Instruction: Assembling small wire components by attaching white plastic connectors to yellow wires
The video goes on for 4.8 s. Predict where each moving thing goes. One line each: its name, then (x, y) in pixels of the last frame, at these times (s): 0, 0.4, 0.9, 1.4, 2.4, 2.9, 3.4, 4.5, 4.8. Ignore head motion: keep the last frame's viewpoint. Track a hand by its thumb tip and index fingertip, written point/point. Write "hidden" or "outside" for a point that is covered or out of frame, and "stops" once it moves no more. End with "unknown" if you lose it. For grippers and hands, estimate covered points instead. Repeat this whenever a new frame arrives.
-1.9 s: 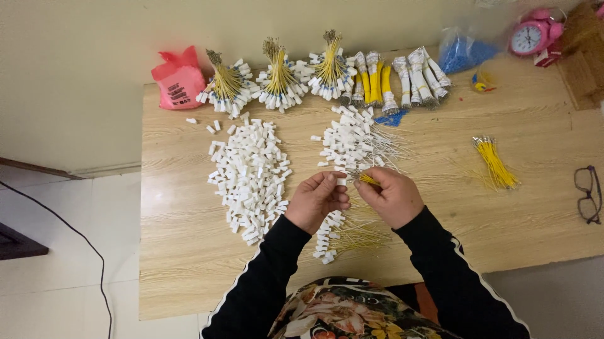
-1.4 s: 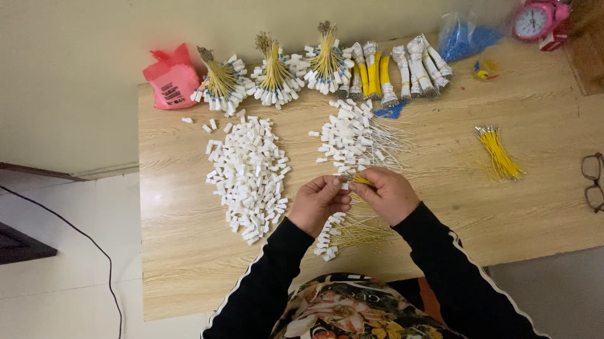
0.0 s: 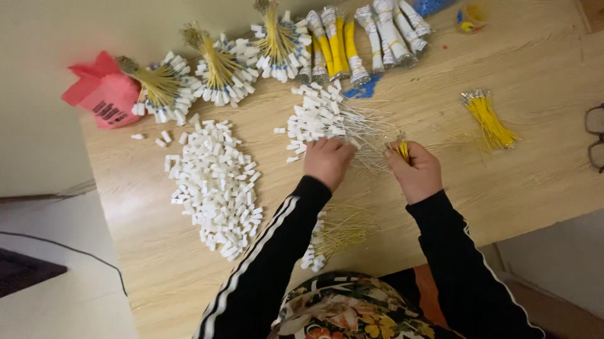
small bunch of yellow wires: (403, 150) (413, 153) (380, 163) (334, 204) (331, 200) (329, 193) (327, 194) (403, 153) (398, 153)
white connector with white wire: hidden hidden (335, 158) (298, 209) (304, 207) (312, 198) (315, 201) hidden hidden
left hand: (353, 153)/(351, 151) (357, 145)/(358, 143) (344, 166)/(346, 152) (290, 210)/(298, 200) (293, 204)/(299, 194) (302, 196)/(306, 188) (309, 198)/(311, 193) (338, 106)/(343, 110) (338, 103)/(342, 91)
right hand: (386, 153)/(389, 150) (398, 155)/(399, 159) (361, 166)/(369, 169) (322, 210)/(327, 205) (325, 209)/(326, 203) (325, 201)/(327, 194) (324, 201)/(325, 193) (403, 142)/(393, 148) (392, 141)/(388, 142)

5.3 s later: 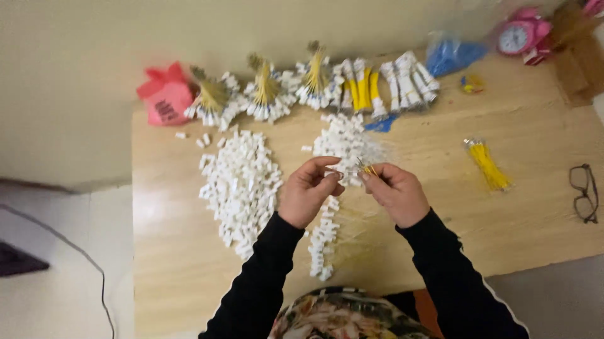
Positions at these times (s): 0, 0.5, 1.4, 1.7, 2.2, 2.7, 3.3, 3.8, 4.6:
small bunch of yellow wires: (369, 170) (346, 190) (359, 183) (358, 191) (365, 190) (358, 196) (357, 199) (360, 198) (392, 184)
white connector with white wire: (334, 168) (333, 190) (338, 192) (339, 192) (331, 200) (335, 199) stops
left hand: (339, 178)/(339, 161) (331, 193)/(333, 191) (334, 191)/(338, 191) (334, 192)/(337, 193) (328, 189)/(331, 188) (332, 188)/(336, 197) (335, 190)/(338, 201) (336, 189)/(340, 200) (336, 202)/(333, 199)
right hand: (366, 177)/(367, 181) (347, 195)/(346, 201) (352, 188)/(352, 194) (348, 196)/(349, 196) (353, 198)/(358, 195) (350, 203)/(355, 200) (351, 203)/(353, 200) (352, 206)/(355, 200) (385, 186)/(378, 187)

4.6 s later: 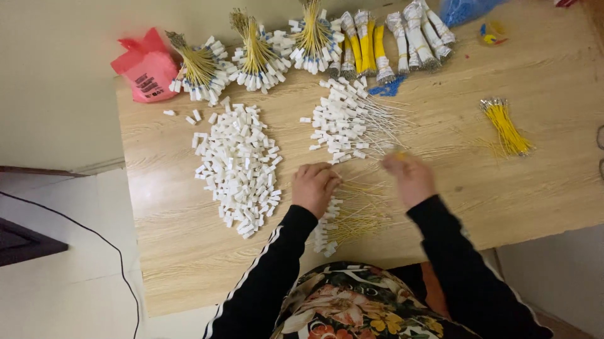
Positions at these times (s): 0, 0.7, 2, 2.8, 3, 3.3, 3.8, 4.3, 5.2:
small bunch of yellow wires: (399, 157) (407, 167) (348, 174) (362, 169) (360, 175) (359, 177) (363, 177) (359, 179) (420, 157)
left hand: (339, 180)/(336, 176) (334, 194)/(329, 187) (334, 178)/(336, 174) (331, 177)/(335, 178) (334, 178)/(337, 179) (330, 175)/(335, 177) (324, 172)/(336, 172) (331, 179)/(341, 177) (338, 192)/(340, 189)
right hand: (392, 160)/(384, 162) (406, 145)/(398, 143) (349, 177)/(347, 177) (351, 172)/(350, 176) (343, 183)/(347, 179) (346, 184)/(347, 181) (353, 182)/(353, 181) (351, 188)/(355, 187) (410, 157)/(403, 161)

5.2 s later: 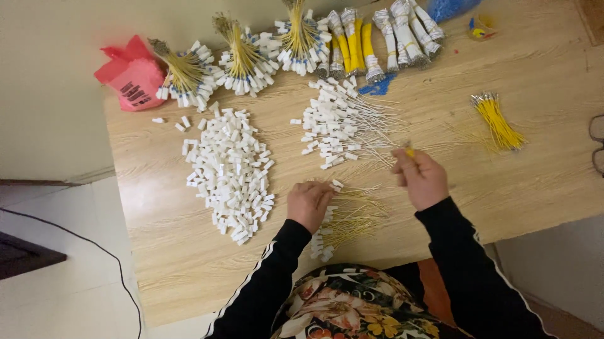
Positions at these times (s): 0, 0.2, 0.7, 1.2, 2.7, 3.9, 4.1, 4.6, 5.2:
small bunch of yellow wires: (411, 153) (407, 149) (384, 158) (350, 171) (350, 181) (413, 142) (381, 150) (354, 163) (336, 175)
white connector with white wire: hidden hidden (353, 148) (340, 169) (327, 180) (335, 183) (335, 183) (335, 183) hidden
white connector with white wire: hidden hidden hidden hidden hidden hidden (309, 149) (308, 153) (322, 176)
left hand: (330, 191)/(333, 188) (346, 176)/(347, 168) (355, 152)/(356, 142) (334, 172)/(336, 169) (317, 171)/(327, 176) (319, 181)/(314, 178) (310, 156)/(306, 146) (306, 161)/(307, 154) (318, 178)/(320, 177)
right hand: (400, 154)/(394, 158) (404, 149)/(395, 157) (380, 160)/(377, 164) (349, 177)/(351, 179) (337, 187)/(341, 182) (410, 144)/(401, 143) (382, 155)/(378, 155) (350, 166)/(349, 169) (333, 181)/(335, 181)

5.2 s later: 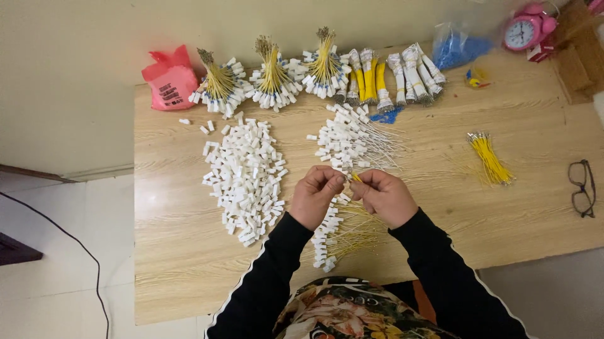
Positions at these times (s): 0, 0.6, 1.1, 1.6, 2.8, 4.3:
small bunch of yellow wires: (356, 178) (365, 179) (368, 180) (370, 177) (371, 183) (398, 167)
left hand: (341, 178)/(342, 178) (343, 177)/(342, 183) (334, 179)/(336, 170) (342, 184)/(338, 169) (337, 186)/(336, 175) (369, 162)/(370, 152)
right hand: (353, 183)/(354, 184) (351, 185)/(356, 188) (360, 182)/(362, 182) (363, 180)/(367, 177) (360, 188)/(362, 186) (390, 171)/(393, 173)

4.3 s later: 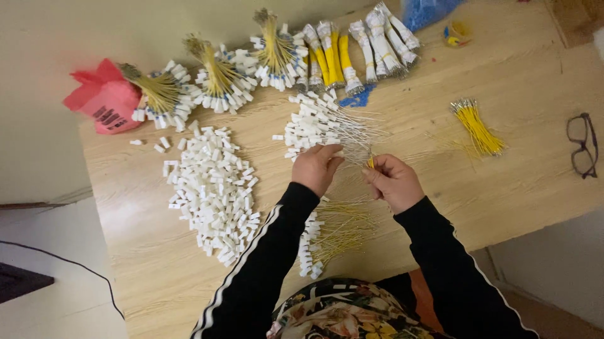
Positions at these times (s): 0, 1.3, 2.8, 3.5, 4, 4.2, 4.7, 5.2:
small bunch of yellow wires: (371, 163) (336, 193) (330, 201) (384, 163) (390, 162) (384, 161) (337, 189) (327, 202)
white connector with white wire: (340, 153) (305, 193) (322, 204) hidden hidden hidden hidden hidden
white connector with white wire: hidden hidden hidden hidden hidden (332, 144) (310, 191) (307, 199)
left hand: (340, 158)/(341, 148) (297, 190)/(305, 185) (317, 203)/(319, 199) (318, 174)/(314, 165) (334, 150)/(330, 144) (333, 149)/(332, 140) (303, 197)/(301, 188) (299, 202)/(301, 192)
right hand: (363, 168)/(367, 170) (327, 201)/(327, 195) (331, 204)/(331, 202) (382, 165)/(378, 167) (378, 165)/(378, 167) (375, 161)/(372, 169) (328, 195)/(331, 193) (319, 207)/(322, 201)

